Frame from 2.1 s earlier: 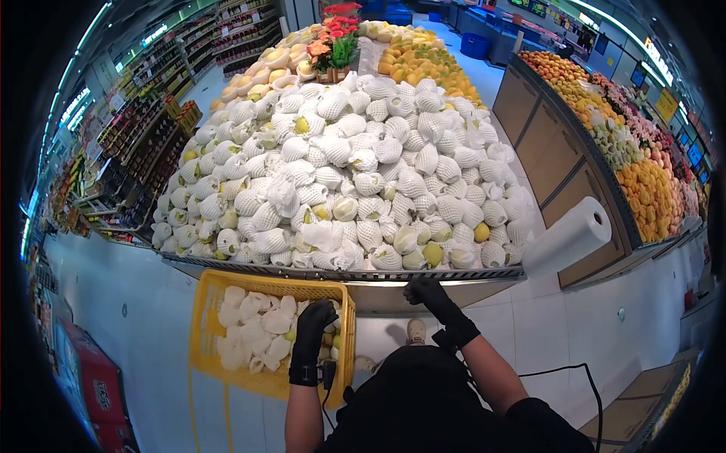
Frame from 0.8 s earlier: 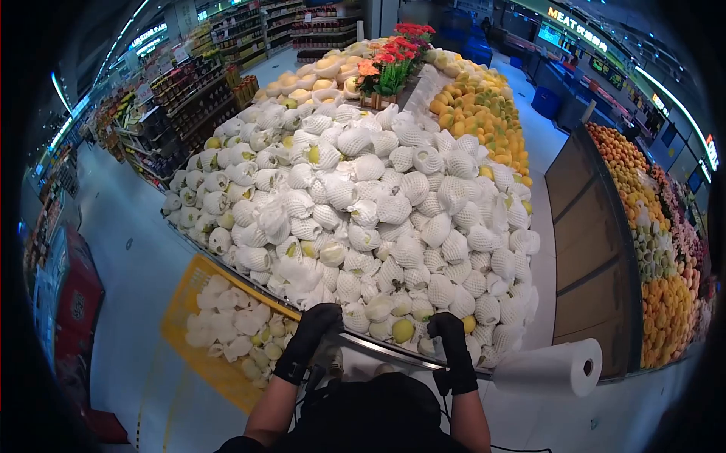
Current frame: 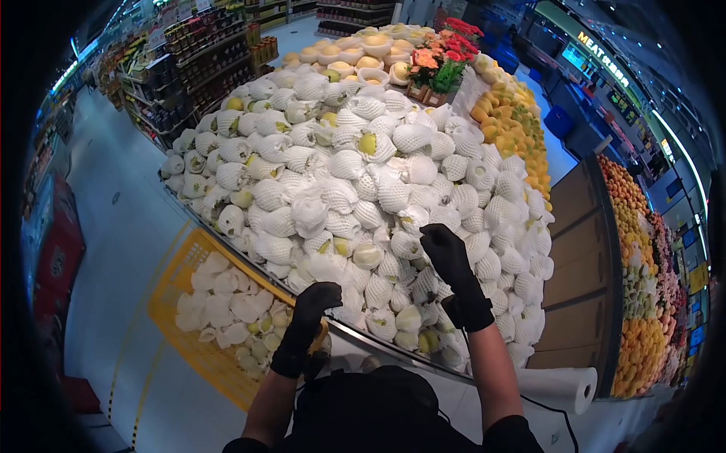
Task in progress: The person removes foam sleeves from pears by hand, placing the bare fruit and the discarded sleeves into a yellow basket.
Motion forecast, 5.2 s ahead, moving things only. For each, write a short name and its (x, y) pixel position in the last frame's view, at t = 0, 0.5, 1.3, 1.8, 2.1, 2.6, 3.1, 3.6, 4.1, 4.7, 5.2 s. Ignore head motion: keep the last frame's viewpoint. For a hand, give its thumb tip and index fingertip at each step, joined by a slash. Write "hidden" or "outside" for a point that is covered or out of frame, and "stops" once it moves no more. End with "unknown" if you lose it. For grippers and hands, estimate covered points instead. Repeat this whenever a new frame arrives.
yellow-green pear with tissue paper: (369, 144) (369, 144) (384, 133) (453, 206) (449, 275) (454, 298) (469, 308) (469, 317) (459, 319) (464, 324) (472, 327)
white foam net sleeve: (377, 146) (377, 146) (383, 129) (444, 209) (441, 278) (454, 296) (461, 305) (462, 311) (450, 313) (455, 321) (464, 324)
left hand: (333, 298)/(335, 288) (311, 293)/(318, 287) (324, 300)/(330, 292) (388, 297)/(392, 289) (425, 281)/(429, 271) (452, 307)/(452, 294) (457, 308)/(456, 298) (457, 313)/(455, 310) (444, 314)/(442, 310) (450, 326)/(447, 310) (470, 333)/(465, 319)
right hand: (423, 240)/(424, 232) (378, 177)/(392, 140) (373, 144)/(399, 119) (444, 215)/(465, 190) (438, 288)/(464, 255) (455, 315)/(483, 286) (469, 327)/(488, 307) (469, 332)/(487, 314) (454, 333)/(473, 315) (477, 329)/(479, 314) (486, 329)/(477, 315)

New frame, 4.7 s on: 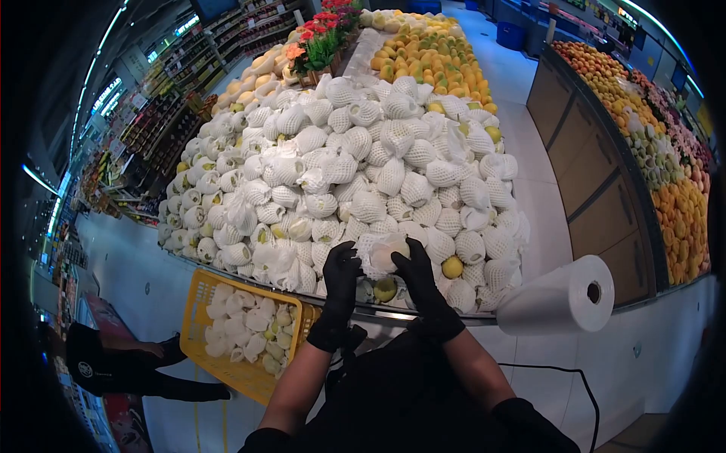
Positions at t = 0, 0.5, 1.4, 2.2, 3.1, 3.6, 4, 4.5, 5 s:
yellow-green pear with tissue paper: (383, 255) (391, 255) (405, 253) (405, 252) (375, 271) (328, 286) (273, 315) (251, 334) (245, 327)
white foam net sleeve: (375, 255) (384, 255) (383, 258) (363, 269) (348, 284) (300, 314) (255, 343) (229, 350) (184, 307)
left hand: (360, 260)/(353, 245) (374, 260)/(377, 248) (387, 270)/(377, 250) (370, 277)/(364, 264) (353, 288)/(351, 275) (290, 310)/(303, 308) (247, 342)/(256, 341) (228, 357)/(231, 358) (194, 326)/(193, 320)
right hand: (392, 255)/(400, 239) (404, 251)/(399, 241) (405, 268)/(416, 248) (406, 264)/(412, 249) (386, 280)/(380, 266) (322, 305)/(327, 289) (273, 336)/(274, 318) (254, 355)/(252, 336) (247, 320)/(248, 322)

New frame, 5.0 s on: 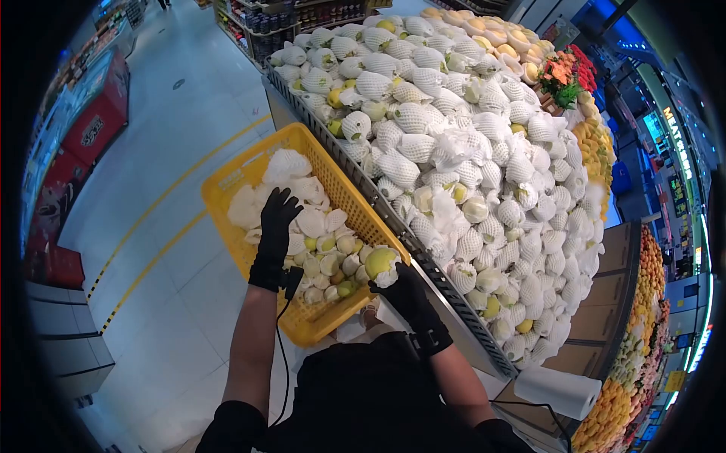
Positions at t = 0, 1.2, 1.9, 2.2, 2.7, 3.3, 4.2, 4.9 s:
yellow-green pear with tissue paper: (381, 264) (374, 264) (347, 265) (325, 270) (326, 290) (322, 298) (317, 294) hidden
left hand: (287, 202)/(283, 189) (385, 291)/(360, 243) (360, 283)/(340, 252) (327, 288)/(321, 255) (321, 298)/(327, 282) (326, 304)/(326, 303) (322, 284)/(323, 271) (348, 282)/(349, 273)
right hand: (401, 263)/(382, 258) (386, 252)/(373, 250) (381, 254)/(375, 248) (389, 254)/(384, 250) (395, 258)/(390, 254) (394, 262)/(387, 259) (382, 272)/(376, 274) (431, 311)/(426, 306)

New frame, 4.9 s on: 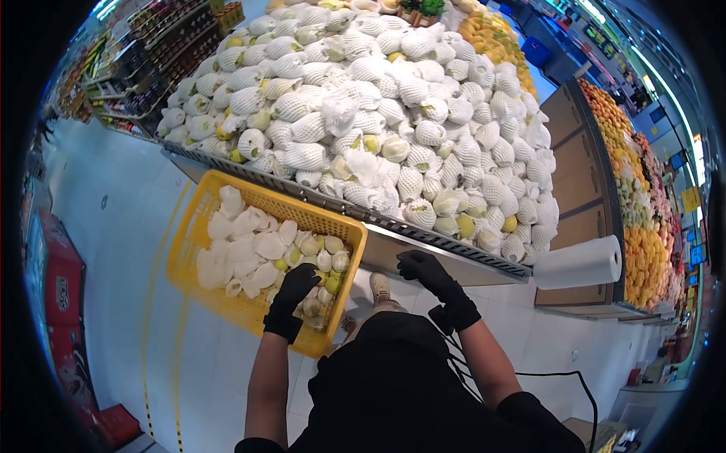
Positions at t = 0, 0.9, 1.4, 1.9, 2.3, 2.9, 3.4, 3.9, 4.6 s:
yellow-green pear: hidden (504, 107) (504, 107) (504, 107) (504, 107) (504, 107) (504, 107) (505, 107) (505, 176)
white foam net sleeve: hidden (504, 107) (504, 107) (504, 107) (504, 107) (504, 107) (504, 107) (505, 105) (503, 178)
left hand: (319, 279)/(317, 270) (429, 243)/(427, 230) (456, 231)/(453, 222) (441, 220)/(438, 210) (445, 209)/(444, 201) (440, 203)/(438, 193) (447, 202)/(445, 190) (453, 199)/(450, 189) (510, 196)/(507, 158)
right hand: (403, 261)/(398, 259) (505, 242)/(500, 246) (518, 234)/(513, 245) (523, 229)/(519, 229) (517, 216)/(513, 214) (511, 179)/(518, 173) (500, 111)/(516, 121) (502, 107)/(515, 114) (505, 187)/(513, 171)

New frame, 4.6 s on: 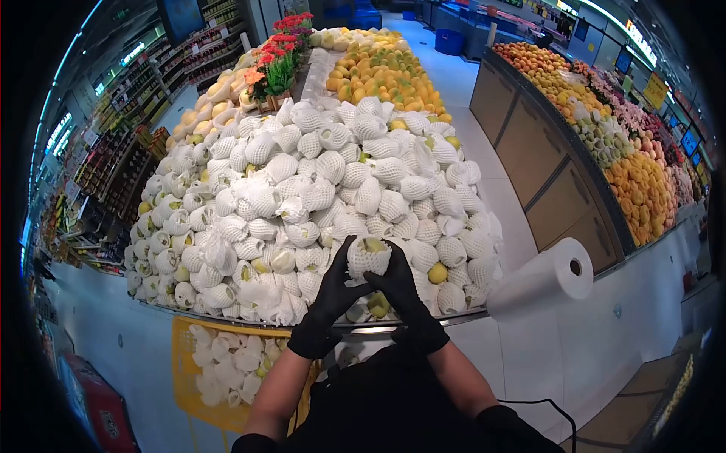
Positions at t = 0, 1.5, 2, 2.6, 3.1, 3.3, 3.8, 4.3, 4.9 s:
yellow-green pear: (370, 256) (365, 267) (362, 270) (358, 273) (359, 278) (362, 279) (368, 281) (368, 282) (382, 286)
white foam net sleeve: (368, 259) (359, 267) (357, 270) (353, 273) (355, 278) (356, 280) (354, 283) (357, 283) (367, 294)
left hand: (372, 283)/(356, 241) (345, 278)/(338, 272) (342, 274)/(334, 273) (335, 277)/(330, 276) (335, 279)/(335, 267) (337, 283)/(334, 272) (345, 287)/(344, 271) (349, 290)/(347, 269) (363, 307)/(356, 282)
right hand: (365, 275)/(379, 244) (373, 278)/(379, 258) (377, 276)/(380, 261) (379, 275)/(376, 264) (377, 278)/(375, 267) (373, 286)/(373, 272) (379, 287)/(373, 274) (384, 283)/(375, 275) (402, 277)/(382, 276)

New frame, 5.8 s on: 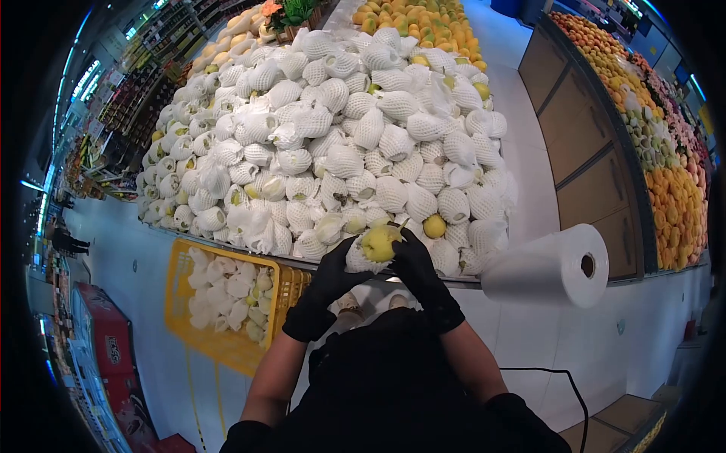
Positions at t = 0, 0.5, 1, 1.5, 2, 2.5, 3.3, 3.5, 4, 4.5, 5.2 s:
yellow-green pear: (381, 243) (361, 250) (304, 277) (237, 307) (234, 311) (239, 314) (267, 325) stops
white foam net sleeve: (365, 255) (327, 274) (266, 306) (220, 332) (222, 351) (228, 360) (237, 359) (233, 352) (215, 332) (189, 315) (189, 315)
left hand: (373, 274)/(363, 239) (327, 285)/(321, 268) (253, 317)/(249, 304) (207, 342)/(205, 335) (203, 355)/(204, 351) (210, 361)/(212, 358) (219, 358)/(222, 357) (214, 352)/(217, 351) (197, 334)/(192, 335) (183, 333)/(174, 335) (210, 346)/(205, 342)
right hand: (395, 242)/(388, 229) (355, 268)/(357, 250) (300, 293)/(299, 274) (234, 309)/(235, 301) (223, 309)/(230, 300) (240, 323)/(238, 311) (266, 326)/(265, 325) (260, 325)/(261, 325) (240, 313)/(240, 307) (235, 301)/(238, 295) (278, 305)/(283, 300)

